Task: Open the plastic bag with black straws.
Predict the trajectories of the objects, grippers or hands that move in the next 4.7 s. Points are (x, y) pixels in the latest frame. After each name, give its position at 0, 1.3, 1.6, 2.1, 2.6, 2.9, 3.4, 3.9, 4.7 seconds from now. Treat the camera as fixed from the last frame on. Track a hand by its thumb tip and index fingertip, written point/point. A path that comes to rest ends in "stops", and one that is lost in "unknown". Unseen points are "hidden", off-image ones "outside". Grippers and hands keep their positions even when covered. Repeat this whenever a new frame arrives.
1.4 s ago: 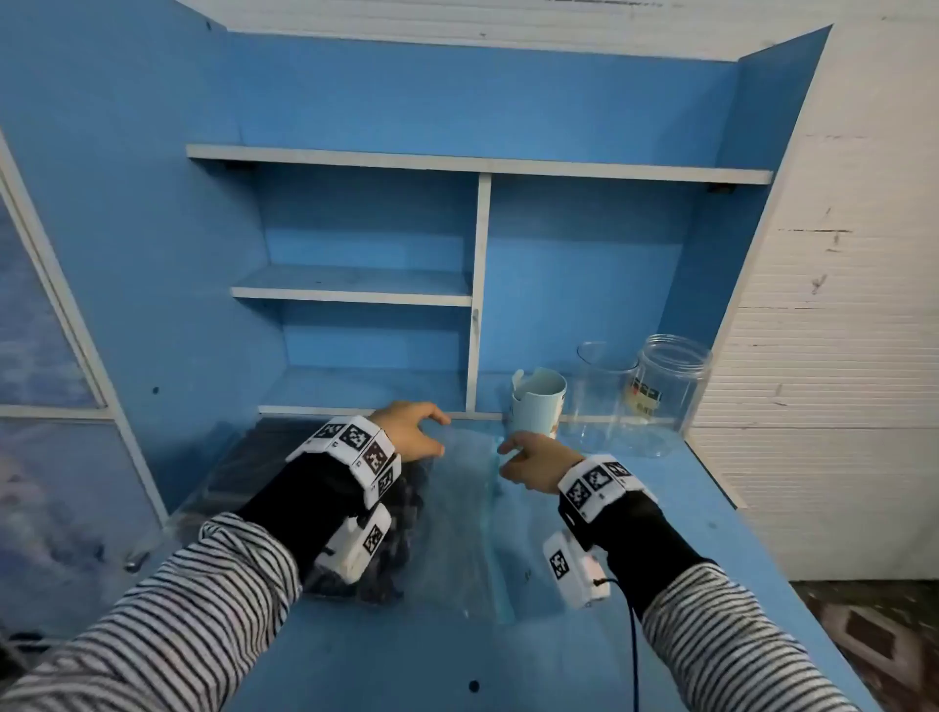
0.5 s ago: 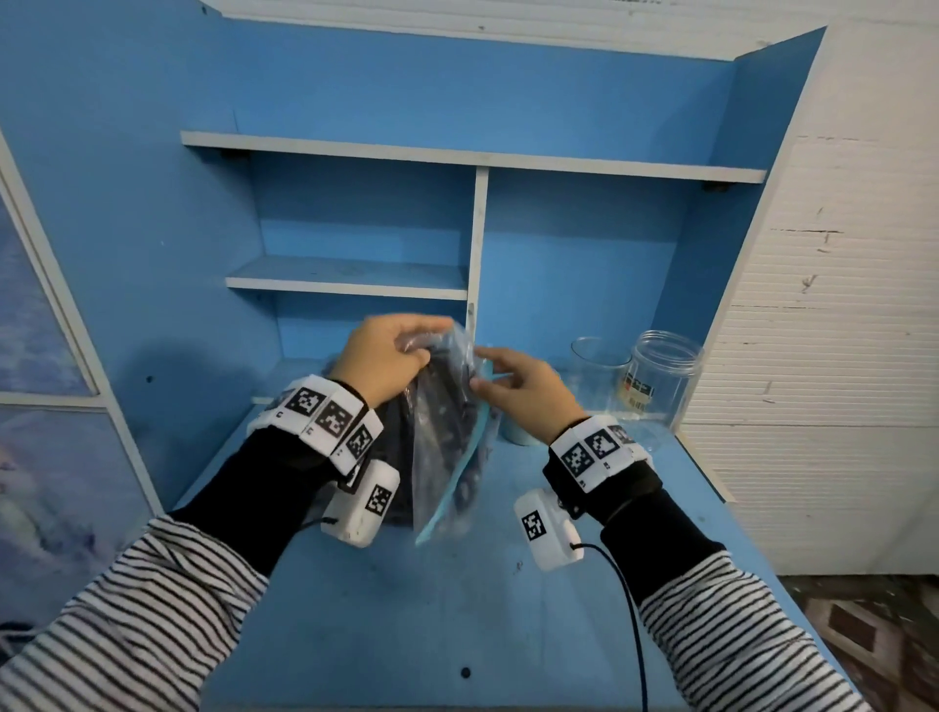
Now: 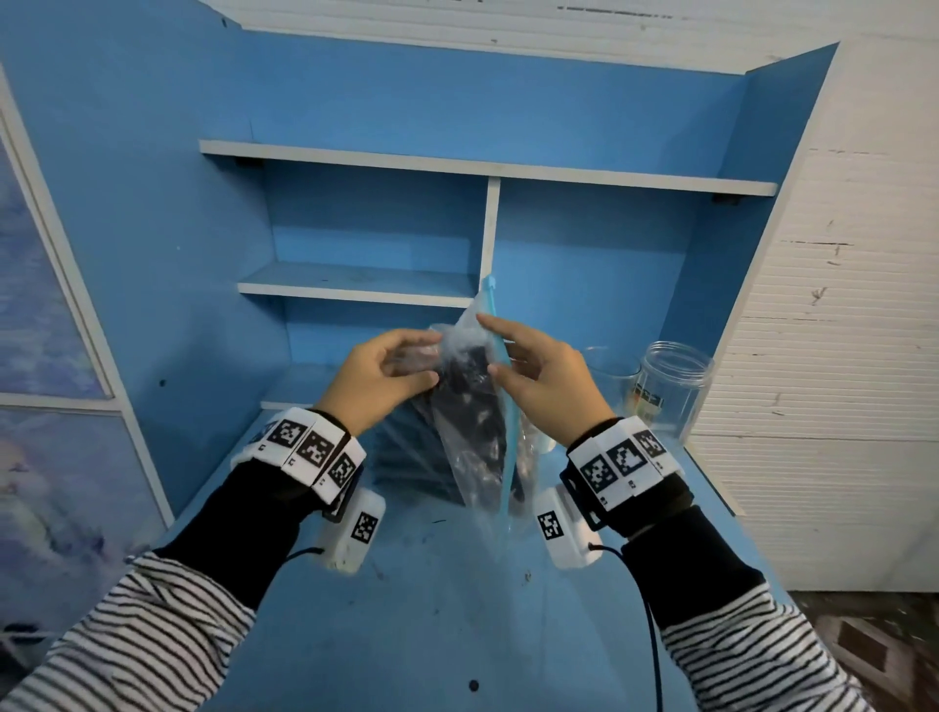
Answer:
clear zip bag of black straws: (458, 423) (459, 438) (447, 410) (452, 410) (447, 394) (451, 399) (444, 380) (423, 368) (441, 389)
left hand: (437, 374)/(440, 340) (482, 284)/(484, 276) (445, 246)/(449, 239) (478, 286)/(443, 290) (457, 279)/(439, 279) (464, 281)/(446, 279) (460, 270)/(442, 267) (432, 258)/(412, 260) (396, 281)/(404, 271)
right hand: (492, 367)/(477, 317) (488, 289)/(509, 283) (487, 356)/(490, 340) (472, 351)/(468, 333) (477, 376)/(491, 381) (462, 360)/(488, 369) (470, 395)/(505, 400) (446, 446)/(498, 451) (538, 350)/(487, 305)

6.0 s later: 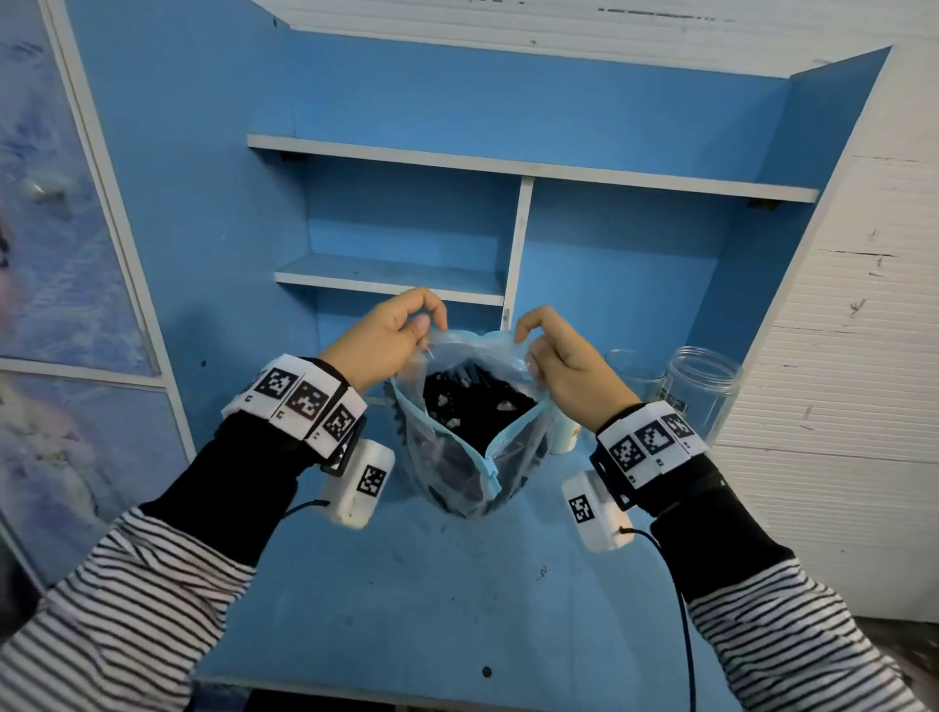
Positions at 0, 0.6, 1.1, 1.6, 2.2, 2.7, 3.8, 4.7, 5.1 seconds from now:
clear zip bag of black straws: (469, 423) (477, 434) (477, 452) (465, 439) (468, 395) (461, 388) (460, 398) (458, 401) (467, 415)
left hand: (423, 320)/(444, 332) (435, 361)/(453, 360) (431, 386)/(454, 387) (418, 367)/(438, 362) (410, 359)/(435, 342) (437, 380)/(426, 322) (442, 417)/(414, 340) (406, 357)/(410, 341) (405, 372)/(422, 361)
right hand: (545, 344)/(519, 341) (519, 355)/(521, 373) (525, 369)/(508, 379) (508, 391)/(505, 404) (519, 385)/(507, 382) (497, 393)/(510, 336) (496, 407)/(506, 345) (520, 353)/(532, 353) (551, 369)/(541, 362)

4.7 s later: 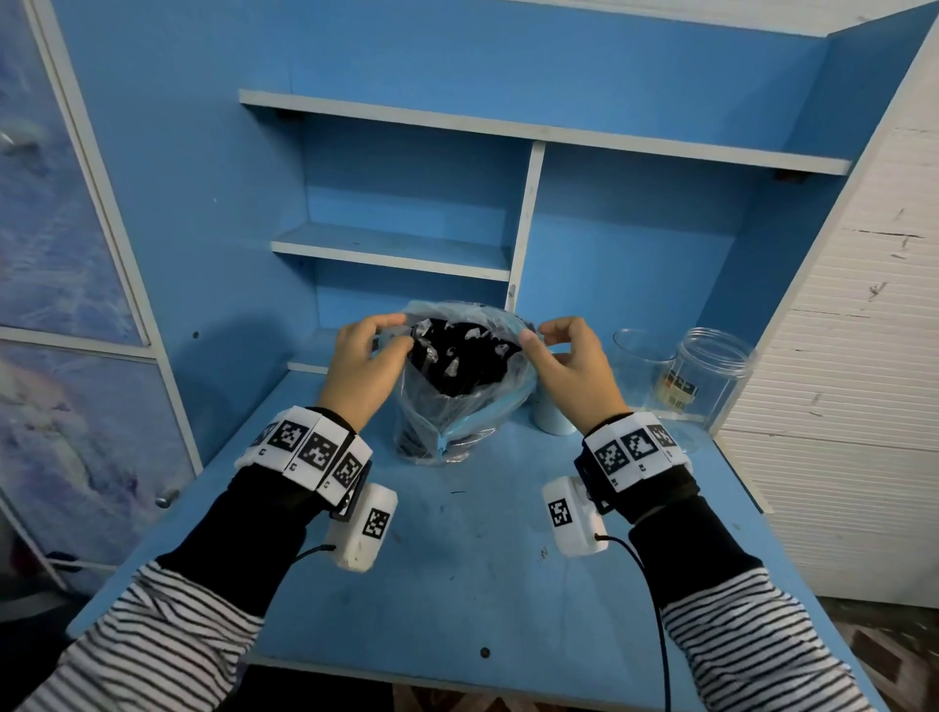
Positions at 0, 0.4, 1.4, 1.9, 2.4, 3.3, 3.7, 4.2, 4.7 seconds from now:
clear zip bag of black straws: (461, 379) (469, 394) (479, 417) (479, 423) (478, 444) (485, 468) (484, 454) (472, 432) (464, 414)
left hand: (407, 332)/(411, 315) (405, 348)/(423, 337) (421, 353)/(439, 355) (457, 356)/(446, 351) (446, 352)/(447, 354) (460, 365)/(471, 360) (445, 369)/(472, 371) (424, 364)/(456, 348) (418, 356)/(436, 343)
right hand: (526, 330)/(539, 331) (558, 348)/(548, 341) (550, 352)/(548, 368) (517, 372)/(527, 369) (527, 357)/(540, 388) (511, 370)/(508, 374) (520, 372)/(514, 364) (537, 384)/(531, 396) (521, 381)/(541, 380)

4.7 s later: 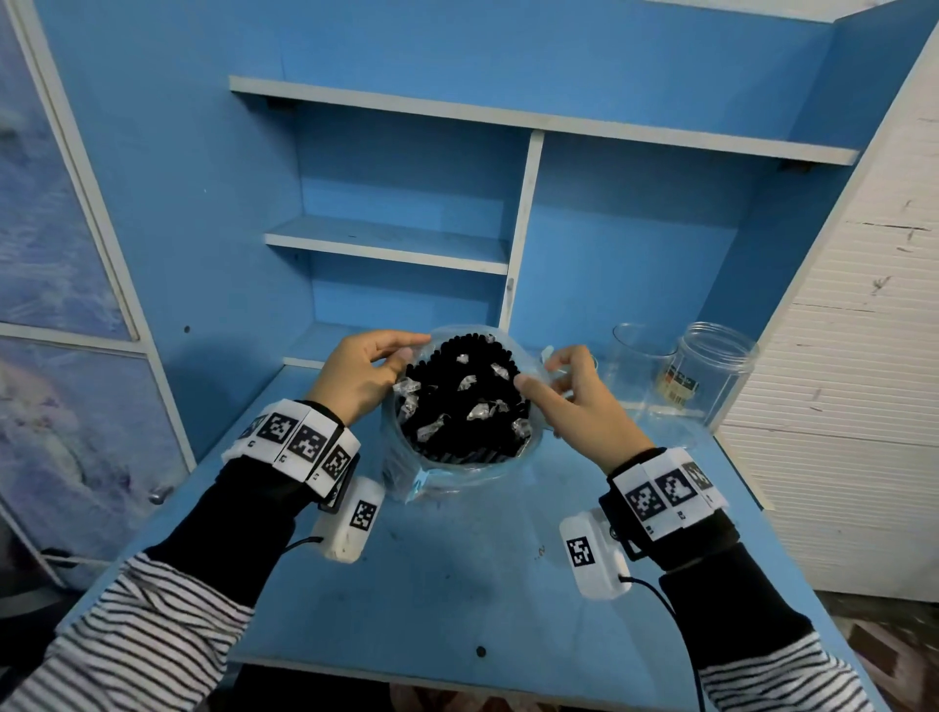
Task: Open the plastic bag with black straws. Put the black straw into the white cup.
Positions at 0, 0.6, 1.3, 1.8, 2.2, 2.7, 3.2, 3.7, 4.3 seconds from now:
clear zip bag of black straws: (461, 410) (460, 397) (445, 388) (440, 393) (421, 368) (385, 413) (394, 415) (389, 418) (386, 420)
white cup: (563, 365) (563, 365) (563, 365) (563, 365) (563, 365) (563, 365) (558, 377) (549, 389) (588, 440)
left hand: (413, 351)/(432, 337) (404, 341)/(423, 330) (395, 367)/(406, 326) (425, 356)/(431, 328) (385, 319)/(395, 294) (414, 359)/(415, 329) (434, 371)/(436, 342) stops
right hand: (518, 376)/(539, 375) (535, 373)/(543, 365) (475, 423)/(508, 336) (462, 330)/(482, 290) (425, 340)/(436, 307) (504, 368)/(530, 360) (535, 382)/(584, 392) (533, 387)/(576, 372) (574, 431)/(628, 393)

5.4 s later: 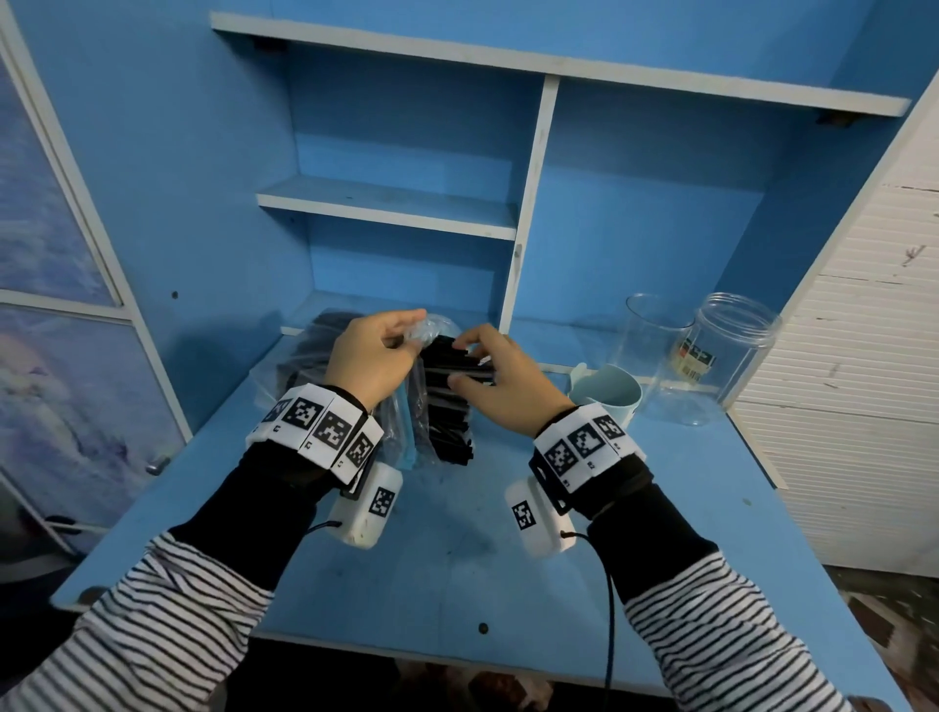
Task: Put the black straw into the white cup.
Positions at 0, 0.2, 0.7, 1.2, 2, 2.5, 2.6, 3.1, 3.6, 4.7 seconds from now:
bundle of black straws: hidden (455, 369) (462, 364) (475, 355) (482, 374) (493, 370) (505, 368) (605, 339) (590, 346) (555, 400)
left hand: (422, 340)/(425, 309) (419, 341)/(424, 308) (417, 339)/(423, 306) (415, 341)/(420, 306) (434, 379)/(426, 315) (432, 382)/(424, 316) (440, 381)/(427, 311) (591, 360)/(561, 357) (620, 368)/(600, 375) (583, 413)/(567, 421)
right hand: (451, 377)/(452, 350) (438, 379)/(431, 353) (443, 377)/(435, 351) (483, 364)/(472, 342) (489, 390)/(479, 354) (523, 381)/(507, 358) (543, 376)/(527, 354) (612, 339)/(595, 304) (616, 277)/(593, 237) (555, 344)/(546, 311)

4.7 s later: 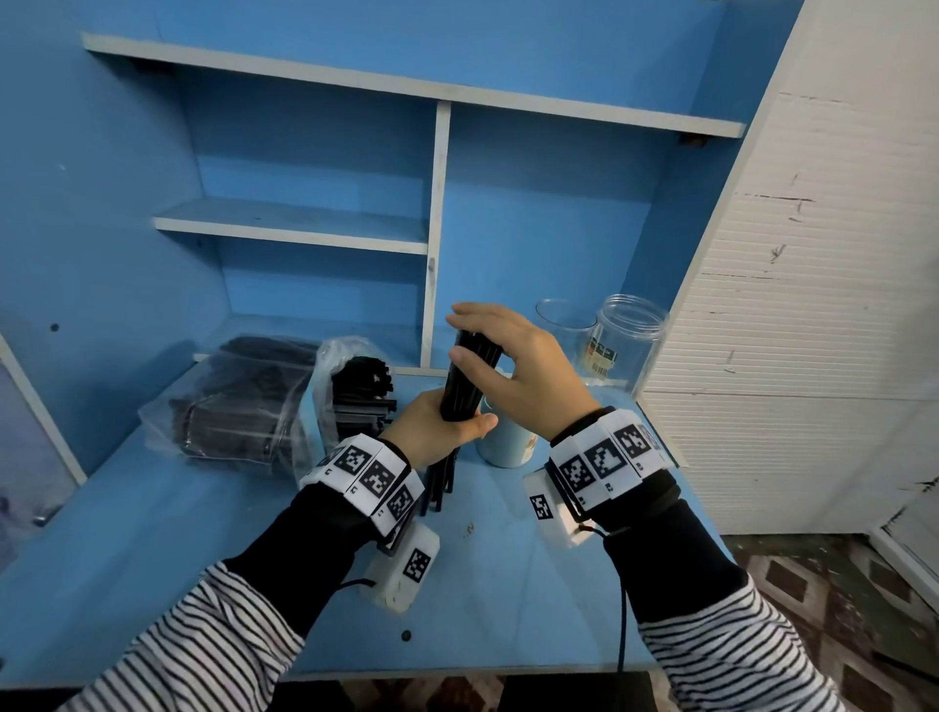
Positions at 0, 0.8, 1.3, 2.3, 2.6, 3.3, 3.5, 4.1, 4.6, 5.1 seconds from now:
clear zip bag of black straws: (276, 407) (276, 407) (276, 407) (276, 407) (276, 407) (270, 409) (269, 413) (272, 413) (272, 412) (251, 396)
white cup: (508, 437) (508, 437) (524, 416) (483, 403) stops
bundle of black straws: (458, 404) (572, 317) (557, 331) (485, 335) stops
bundle of black straws: hidden hidden hidden hidden hidden (373, 387) (371, 392) (375, 398) (402, 375) (451, 369)
left hand: (496, 414)/(483, 423) (555, 406)/(537, 353) (541, 424)/(504, 366) (415, 350)/(436, 331) (327, 351)/(330, 324) (329, 367)/(343, 340) (327, 362)/(341, 336) (326, 362)/(340, 334) (328, 363)/(339, 337) (455, 413)/(451, 363)
right hand: (456, 351)/(447, 320) (536, 308)/(544, 320) (541, 323)/(557, 334) (450, 356)/(449, 344) (352, 419)/(347, 384) (366, 398)/(353, 370) (359, 412)/(343, 370) (366, 412)/(354, 381) (434, 380)/(419, 356) (467, 375)/(449, 347)

